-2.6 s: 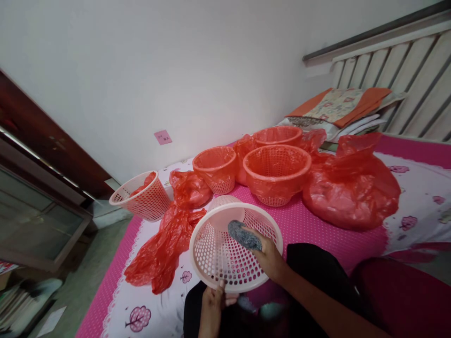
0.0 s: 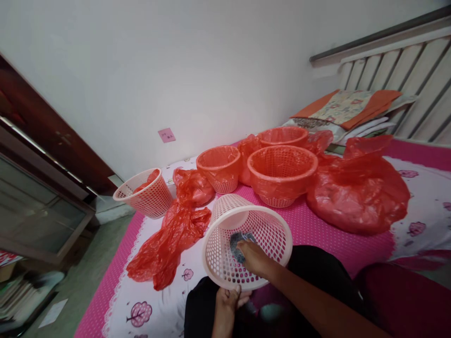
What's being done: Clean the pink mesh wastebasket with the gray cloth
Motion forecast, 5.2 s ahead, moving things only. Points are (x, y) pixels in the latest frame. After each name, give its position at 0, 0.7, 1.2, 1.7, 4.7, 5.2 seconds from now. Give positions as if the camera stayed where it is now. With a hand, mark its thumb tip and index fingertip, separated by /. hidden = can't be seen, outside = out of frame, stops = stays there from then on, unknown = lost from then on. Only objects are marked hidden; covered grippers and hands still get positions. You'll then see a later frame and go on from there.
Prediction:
empty pink mesh wastebasket: (244, 240) (242, 240) (241, 239) (245, 237) (237, 241) (234, 241)
gray cloth: (240, 245) (242, 269) (241, 271) (250, 262) (235, 266) (233, 277)
left hand: (239, 283)/(243, 279) (236, 281)/(239, 274) (233, 279)/(235, 274) (226, 270)/(226, 270) (232, 286)/(234, 276) (230, 284)/(231, 272)
right hand: (247, 257)/(238, 253) (251, 298)/(236, 277) (246, 284)/(234, 274) (255, 272)/(244, 265) (235, 292)/(226, 268) (244, 299)/(225, 285)

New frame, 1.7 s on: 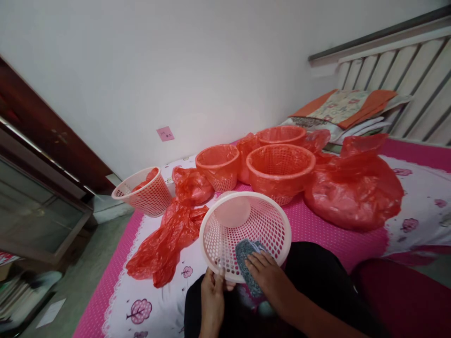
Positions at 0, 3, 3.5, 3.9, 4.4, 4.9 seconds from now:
empty pink mesh wastebasket: (244, 234) (236, 238) (233, 239) (235, 239) (231, 238) (234, 233)
gray cloth: (249, 259) (234, 263) (233, 273) (244, 262) (262, 245) (272, 238)
left hand: (225, 266)/(225, 266) (231, 282)/(233, 273) (230, 281)/(230, 269) (226, 278)/(229, 273) (230, 276)/(231, 271) (236, 263)/(236, 261)
right hand: (253, 269)/(243, 262) (234, 288)/(225, 265) (243, 295)/(225, 281) unknown

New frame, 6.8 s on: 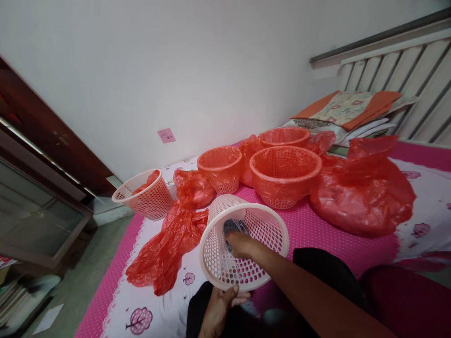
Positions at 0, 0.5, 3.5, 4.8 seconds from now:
empty pink mesh wastebasket: (241, 242) (239, 242) hidden (235, 235)
gray cloth: (234, 231) (237, 234) (240, 272) (235, 271)
right hand: (236, 250)/(227, 245) (242, 245)/(236, 245) (241, 283)/(228, 270) (242, 291)/(229, 271)

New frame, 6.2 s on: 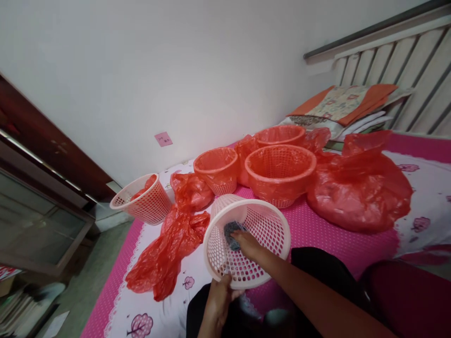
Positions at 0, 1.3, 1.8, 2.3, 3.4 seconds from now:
empty pink mesh wastebasket: (244, 240) (242, 241) (238, 237) (232, 234) (230, 221)
gray cloth: hidden (253, 257) (264, 252) hidden (303, 239)
left hand: (232, 272)/(233, 263) (235, 274)/(232, 269) (234, 272)/(231, 263) (229, 266)/(228, 263) (215, 243)/(214, 249)

